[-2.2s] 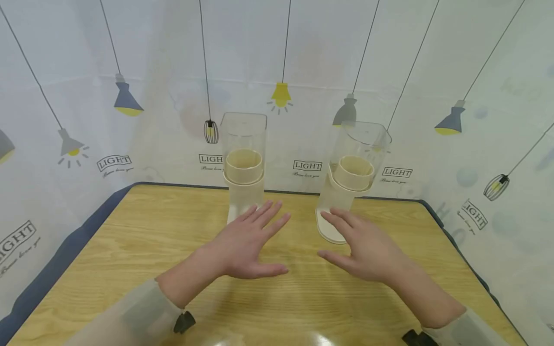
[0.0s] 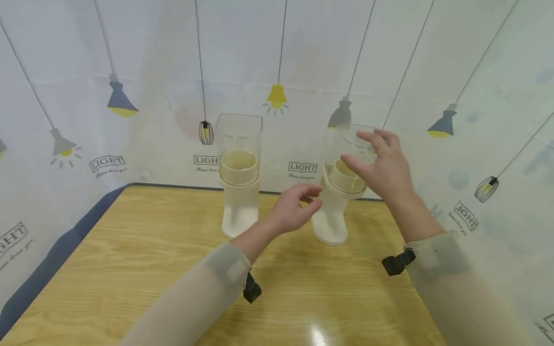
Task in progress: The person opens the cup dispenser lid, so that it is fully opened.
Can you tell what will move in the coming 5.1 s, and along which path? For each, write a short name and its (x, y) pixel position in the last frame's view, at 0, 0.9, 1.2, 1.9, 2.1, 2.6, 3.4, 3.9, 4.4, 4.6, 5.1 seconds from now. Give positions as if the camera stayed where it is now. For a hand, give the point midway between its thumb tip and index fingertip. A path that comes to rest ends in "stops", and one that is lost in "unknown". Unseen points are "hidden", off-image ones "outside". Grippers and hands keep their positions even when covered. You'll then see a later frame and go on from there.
left hand: (320, 194) (322, 186) (322, 184) (324, 183) (326, 181) (336, 184) (342, 185) (341, 187) stops
right hand: (348, 147) (355, 155) (357, 156) (355, 155) (355, 154) (355, 154) (352, 146) (351, 146) (351, 150) stops

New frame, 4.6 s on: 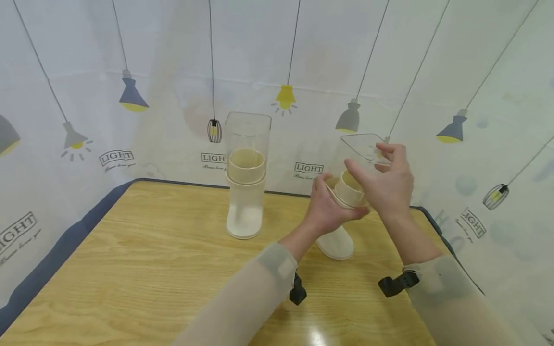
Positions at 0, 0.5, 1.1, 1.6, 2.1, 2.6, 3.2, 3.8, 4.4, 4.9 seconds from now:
clear plastic dispenser lid: (361, 167) (358, 168) (359, 167) (360, 169) (358, 168) (360, 167) (358, 167) (361, 167) (371, 161) (386, 154)
right hand: (359, 154) (359, 153) (354, 146) (357, 145) (353, 145) (357, 145) (354, 145) (357, 145) (368, 140) (388, 128)

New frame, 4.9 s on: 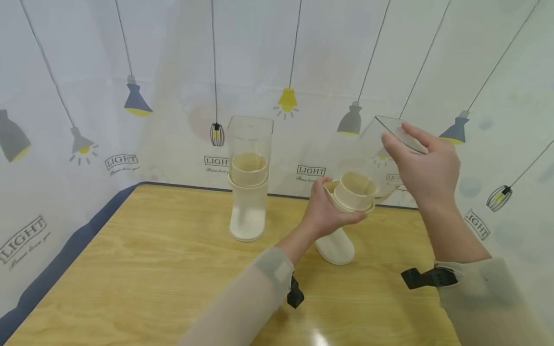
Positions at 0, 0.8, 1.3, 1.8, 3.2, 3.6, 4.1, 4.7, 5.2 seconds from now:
clear plastic dispenser lid: (387, 157) (427, 157) (442, 167) (447, 179) (418, 216) (415, 220) stops
left hand: (344, 194) (339, 190) (335, 188) (335, 187) stops
right hand: (389, 131) (432, 136) (449, 143) (455, 156) (420, 194) (419, 199) (416, 202) stops

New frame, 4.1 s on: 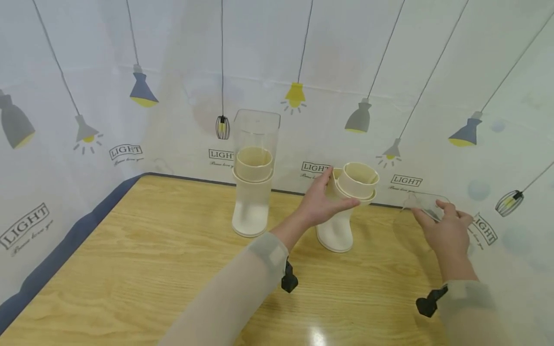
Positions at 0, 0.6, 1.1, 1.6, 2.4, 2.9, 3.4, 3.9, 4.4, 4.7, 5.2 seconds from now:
right hand: (423, 203) (421, 203) (420, 203) (420, 204) (420, 204) (425, 201) (411, 197) (373, 212) (348, 212) (332, 204) (305, 175)

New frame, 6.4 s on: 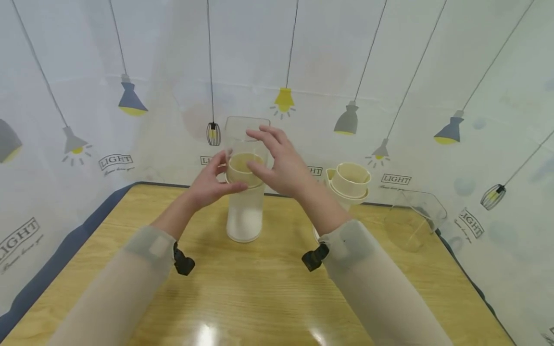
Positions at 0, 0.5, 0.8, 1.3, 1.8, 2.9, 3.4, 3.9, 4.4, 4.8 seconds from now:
left hand: (242, 166) (243, 173) (245, 178) (244, 180) (245, 184) stops

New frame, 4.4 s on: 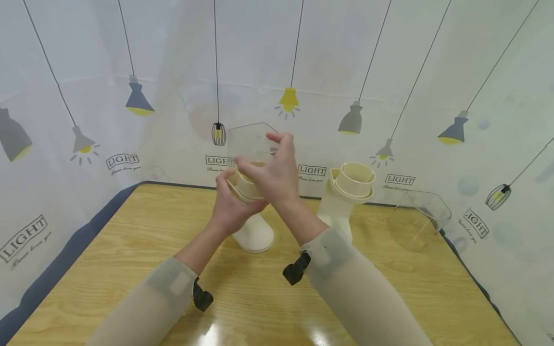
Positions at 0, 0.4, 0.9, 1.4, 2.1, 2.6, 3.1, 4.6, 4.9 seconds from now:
clear plastic dispenser lid: (253, 159) (253, 159) (253, 158) (256, 157) (254, 155) (271, 141) (318, 133) (446, 152) (453, 162)
right hand: (255, 148) (256, 147) (255, 145) (259, 142) (255, 144) (278, 130) (323, 121) (452, 141) (461, 148)

